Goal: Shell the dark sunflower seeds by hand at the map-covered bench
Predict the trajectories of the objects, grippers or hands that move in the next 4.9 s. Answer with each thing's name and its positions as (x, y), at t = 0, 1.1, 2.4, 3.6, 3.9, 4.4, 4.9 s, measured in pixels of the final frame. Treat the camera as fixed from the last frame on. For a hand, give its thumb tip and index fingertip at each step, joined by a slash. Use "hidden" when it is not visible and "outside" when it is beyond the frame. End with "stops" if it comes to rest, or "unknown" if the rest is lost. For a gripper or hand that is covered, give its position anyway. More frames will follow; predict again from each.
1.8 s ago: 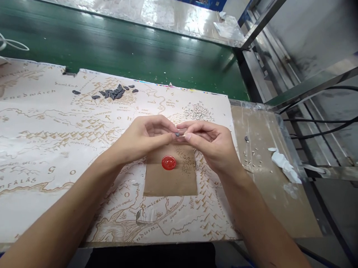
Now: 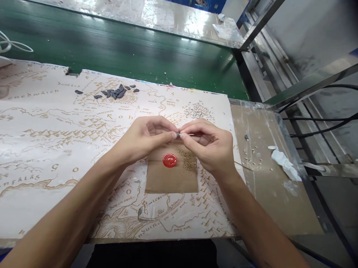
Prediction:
dark seed-shaped piece: (178, 135) (184, 134) (181, 116) (111, 131) (84, 136) (78, 137) (78, 137)
left hand: (185, 140)/(179, 134) (190, 141)/(183, 135) (182, 119)/(179, 120) (112, 132)/(106, 135) (82, 135)/(76, 137) (169, 146)/(177, 148) (172, 149)/(170, 153)
right hand: (181, 135)/(181, 136) (183, 132)/(185, 134) (198, 118)/(193, 122) (207, 129)/(203, 131) (207, 130)/(205, 135) (166, 145)/(171, 154) (173, 146)/(173, 150)

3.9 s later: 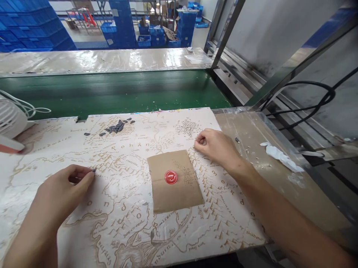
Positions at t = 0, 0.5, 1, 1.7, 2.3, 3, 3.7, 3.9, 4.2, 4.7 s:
dark seed-shaped piece: hidden hidden hidden hidden hidden hidden (162, 160) (170, 163) (175, 163) (176, 165)
tiny white kernel-like piece: hidden (165, 165) (166, 165) (172, 170) (174, 171) (179, 170) (183, 168) (183, 163) (182, 160) (180, 163)
left hand: (93, 170)/(87, 173) (163, 166)/(169, 167) (166, 168)/(165, 172) (144, 148)/(145, 150) (124, 132)/(127, 133) (160, 160)/(153, 158) (167, 159)/(166, 158) (177, 162)/(175, 160) (184, 162)/(180, 160) (186, 163)/(181, 161)
right hand: (199, 142)/(198, 147) (158, 167)/(166, 172) (165, 166)/(167, 169) (173, 171)/(176, 172) (176, 172)/(178, 174) (177, 180)/(177, 187) (184, 168)/(185, 172) (182, 161)/(185, 164) (181, 159)/(183, 161) (179, 161)/(181, 163)

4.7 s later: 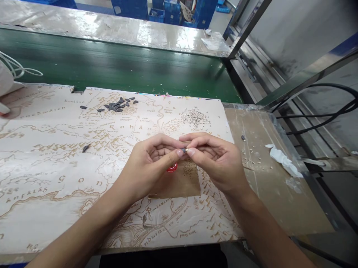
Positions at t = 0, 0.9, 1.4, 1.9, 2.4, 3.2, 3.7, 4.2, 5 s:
dark seed-shaped piece: (184, 150) (182, 150) (171, 144) (99, 142) (96, 145) stops
tiny white kernel-like piece: hidden hidden hidden hidden hidden hidden hidden (194, 130) (202, 138)
left hand: (195, 150)/(187, 148) (191, 157)/(183, 148) (171, 145)/(168, 144) (97, 141)/(95, 144) unknown
right hand: (186, 148)/(187, 151) (184, 149)/(184, 151) (199, 132)/(194, 129) (204, 131)/(199, 132) (201, 129)/(198, 133) (202, 127)/(197, 127) (197, 130)/(193, 134) (193, 129)/(199, 129) (205, 139)/(201, 137)

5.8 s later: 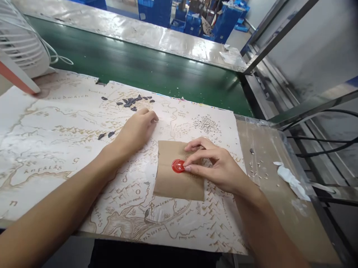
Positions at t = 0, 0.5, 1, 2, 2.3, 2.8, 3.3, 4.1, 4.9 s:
dark seed-shaped piece: hidden (166, 130) (175, 130) (192, 145) (193, 145) (191, 145) (191, 146) (194, 145) (192, 123)
tiny white kernel-like piece: (184, 167) (183, 169) (190, 156) (197, 144) (197, 144) (195, 146) (195, 145) (196, 145) hidden
left hand: (154, 122)/(157, 124) (167, 132)/(171, 127) (178, 131)/(177, 127) (199, 148)/(192, 144) (197, 148)/(192, 144) (197, 149)/(193, 145) (198, 151)/(192, 146) (199, 150)/(194, 145) (182, 122)/(177, 121)
right hand: (184, 168)/(184, 169) (182, 167)/(183, 168) (190, 154)/(191, 155) (194, 145)/(198, 145) (194, 145)/(198, 144) (193, 146)/(196, 145) (193, 146)/(196, 144) (198, 143)/(198, 142) (217, 136)/(214, 136)

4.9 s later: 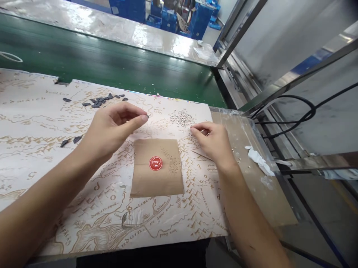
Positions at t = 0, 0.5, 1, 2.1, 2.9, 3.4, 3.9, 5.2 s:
dark seed-shaped piece: (147, 117) (117, 135) hidden (85, 141) stops
dark seed-shaped piece: hidden hidden hidden hidden (142, 132) (140, 130) (154, 138) (163, 143)
tiny white kernel-like piece: hidden hidden hidden (158, 162) (161, 165) (168, 150) (167, 146) (167, 142)
left hand: (149, 118)/(146, 118) (115, 136)/(111, 137) unknown
right hand: (191, 129)/(189, 129) (185, 131)/(182, 135) (181, 130)/(184, 133) (157, 166)/(160, 168) (161, 168)/(164, 170) (166, 153)/(168, 154) (164, 149)/(169, 150) (164, 140)/(168, 144)

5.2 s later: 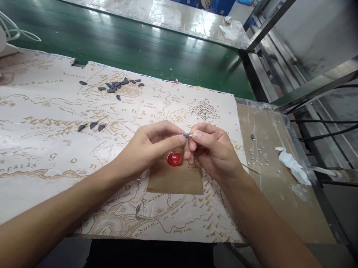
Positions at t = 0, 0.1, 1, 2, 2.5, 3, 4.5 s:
dark seed-shaped piece: (186, 136) (186, 135) (185, 135) (185, 136) (143, 117) (93, 133) hidden
left hand: (190, 138)/(190, 140) (191, 138)/(190, 140) (190, 140)/(190, 140) (191, 142)/(188, 140) (144, 119)/(144, 119) (93, 135)/(92, 128) (124, 97)/(124, 91)
right hand: (189, 131)/(191, 137) (189, 131)/(191, 137) (189, 130)/(191, 133) (191, 131)/(189, 135) (222, 114)/(221, 119) (244, 139)/(239, 143) (214, 127)/(208, 129)

